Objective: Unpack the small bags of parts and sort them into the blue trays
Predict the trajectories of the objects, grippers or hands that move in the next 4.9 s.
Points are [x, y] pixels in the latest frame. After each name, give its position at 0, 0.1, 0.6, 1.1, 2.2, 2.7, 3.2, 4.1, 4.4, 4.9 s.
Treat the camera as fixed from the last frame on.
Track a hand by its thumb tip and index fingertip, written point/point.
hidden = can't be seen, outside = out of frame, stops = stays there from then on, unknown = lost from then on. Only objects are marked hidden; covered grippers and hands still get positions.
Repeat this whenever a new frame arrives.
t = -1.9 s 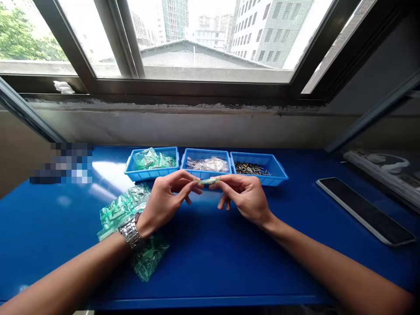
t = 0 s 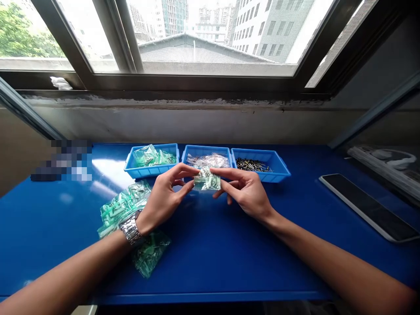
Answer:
small green bag of parts: [207, 180] [207, 180] [195, 168] [146, 157] hidden hidden hidden hidden hidden hidden
small green bag of parts: [139, 191] [139, 191] [139, 191] [139, 191] [209, 182] [209, 178] [207, 176] [209, 181] [209, 180] [207, 175]
left hand: [199, 180]/[200, 173] [199, 179]/[200, 174] [187, 163]/[180, 172] [145, 187]/[143, 182] [209, 171]/[204, 174] [208, 177]/[201, 185] [201, 179]/[201, 172] [206, 179]/[197, 189] [205, 180]/[197, 189] [201, 177]/[202, 174]
right hand: [217, 181]/[209, 169] [216, 181]/[208, 169] [213, 186]/[216, 201] [211, 190]/[213, 205] [212, 185]/[218, 196] [217, 177]/[217, 189] [217, 178]/[210, 168] [216, 179]/[217, 190] [216, 177]/[216, 189] [217, 178]/[210, 170]

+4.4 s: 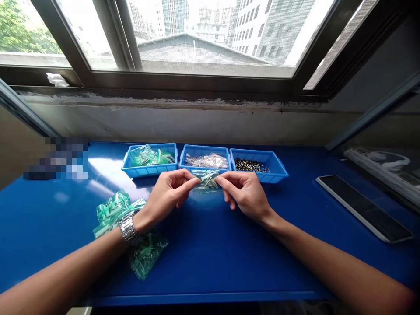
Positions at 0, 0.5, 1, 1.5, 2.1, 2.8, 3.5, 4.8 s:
small green bag of parts: [207, 180] [205, 175] [206, 181] [156, 158] [156, 158] hidden hidden hidden
small green bag of parts: [137, 205] [137, 205] [137, 205] [137, 205] [143, 214] [210, 180] [208, 183] [208, 185]
left hand: [204, 180]/[196, 189] [200, 177]/[200, 175] [201, 180]/[194, 189] [153, 149]/[148, 152] [151, 225]/[153, 206] [210, 179]/[208, 181] [205, 180]/[199, 187] [204, 180]/[194, 193]
right hand: [215, 178]/[215, 190] [216, 178]/[209, 171] [214, 182]/[214, 189] [213, 187]/[215, 202] [211, 189]/[214, 202] [215, 181]/[221, 198] [216, 179]/[215, 192] [214, 180]/[223, 195]

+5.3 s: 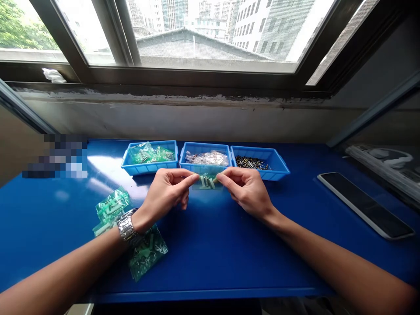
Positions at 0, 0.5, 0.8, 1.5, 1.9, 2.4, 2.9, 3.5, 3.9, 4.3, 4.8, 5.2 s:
small green bag of parts: [207, 180] [207, 181] [195, 166] [153, 153] hidden hidden hidden hidden hidden hidden hidden hidden
small green bag of parts: [148, 254] [148, 254] [148, 254] [148, 254] [162, 238] [199, 188] [208, 182] [206, 183] [204, 177] [205, 178] [206, 184] [205, 182]
left hand: [203, 176]/[201, 185] [203, 178]/[194, 190] [190, 161]/[178, 177] [145, 214]/[148, 201] [163, 250]/[172, 229] [199, 179]/[192, 182] [204, 179]/[196, 188] [201, 179]/[195, 186] [200, 180]/[199, 170] [197, 180]/[199, 171] [200, 177]/[191, 191] [199, 177]/[194, 190]
right hand: [216, 176]/[218, 187] [213, 179]/[215, 190] [214, 181]/[219, 200] [210, 187]/[215, 204] [209, 186]/[214, 203] [209, 190]/[211, 199] [213, 181]/[215, 188] [214, 182]/[213, 187] [215, 179]/[210, 167] [215, 180]/[210, 167] [214, 178]/[219, 191] [215, 178]/[213, 185]

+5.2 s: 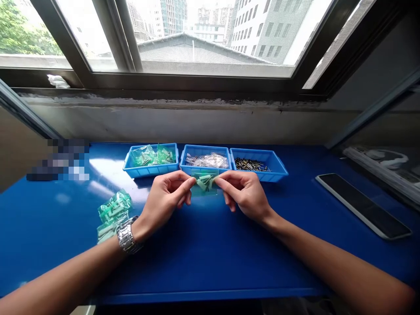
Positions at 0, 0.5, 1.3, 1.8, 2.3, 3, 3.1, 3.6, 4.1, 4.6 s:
small green bag of parts: [205, 184] [205, 176] [204, 181] [197, 184] [154, 156] [154, 156] [154, 156] [154, 156] hidden hidden
small green bag of parts: [114, 206] [114, 206] [114, 206] [114, 206] [114, 206] [114, 206] [114, 204] [139, 191] [207, 177] [205, 180]
left hand: [199, 179]/[194, 191] [198, 180]/[198, 171] [197, 181]/[196, 181] [190, 173]/[181, 188] [142, 152]/[139, 153] [122, 196]/[122, 184] [120, 207]/[119, 191] [138, 182]/[132, 180] [201, 177]/[193, 165] [202, 184]/[195, 189]
right hand: [214, 180]/[213, 187] [215, 179]/[210, 168] [214, 181]/[209, 176] [215, 182]/[213, 198] [211, 188]/[210, 202] [210, 189]/[209, 203] [210, 190]/[209, 204] [211, 189]/[209, 204] [210, 187]/[214, 193] [213, 182]/[216, 192]

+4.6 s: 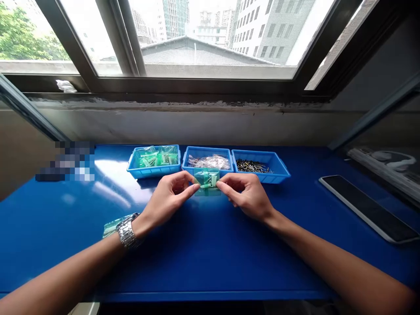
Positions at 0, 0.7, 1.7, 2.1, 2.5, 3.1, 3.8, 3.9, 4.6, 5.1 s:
small green bag of parts: [207, 181] [206, 179] [207, 184] [207, 177] [205, 177] [205, 183] [205, 187] [192, 174] [154, 157] [154, 157]
left hand: [204, 185]/[196, 190] [196, 185]/[199, 173] [201, 181]/[193, 190] [199, 182]/[197, 180] [196, 183]/[198, 172] [201, 182]/[193, 191] [196, 179]/[190, 191] [183, 167]/[178, 177] [131, 192]/[134, 186] [128, 230]/[138, 216]
right hand: [215, 183]/[217, 193] [216, 183]/[210, 167] [214, 181]/[220, 196] [215, 183]/[209, 179] [216, 182]/[211, 167] [212, 185]/[217, 196] [210, 193]/[218, 209] [210, 195]/[216, 211] [210, 198]/[213, 211] [209, 199]/[212, 211]

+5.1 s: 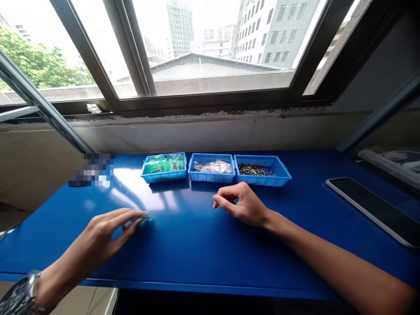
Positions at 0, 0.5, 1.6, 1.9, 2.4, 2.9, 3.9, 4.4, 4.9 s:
small green bag of parts: [135, 221] [209, 191] [212, 184] [212, 184] [211, 179] [210, 182] [209, 182] [213, 189] [210, 181]
left hand: [143, 226]/[150, 216] [210, 184]/[206, 187] [211, 184]/[206, 190] [209, 184]/[206, 187] [204, 182]/[208, 176] [207, 182]/[205, 185] [206, 181]/[204, 181] [211, 183]/[203, 193] [207, 182]/[205, 181]
right hand: [212, 200]/[216, 212] [213, 199]/[212, 204] [217, 184]/[215, 191] [217, 185]/[214, 185] [219, 185]/[213, 171] [219, 184]/[215, 183] [219, 183]/[213, 177] [216, 186]/[225, 199] [219, 183]/[213, 179]

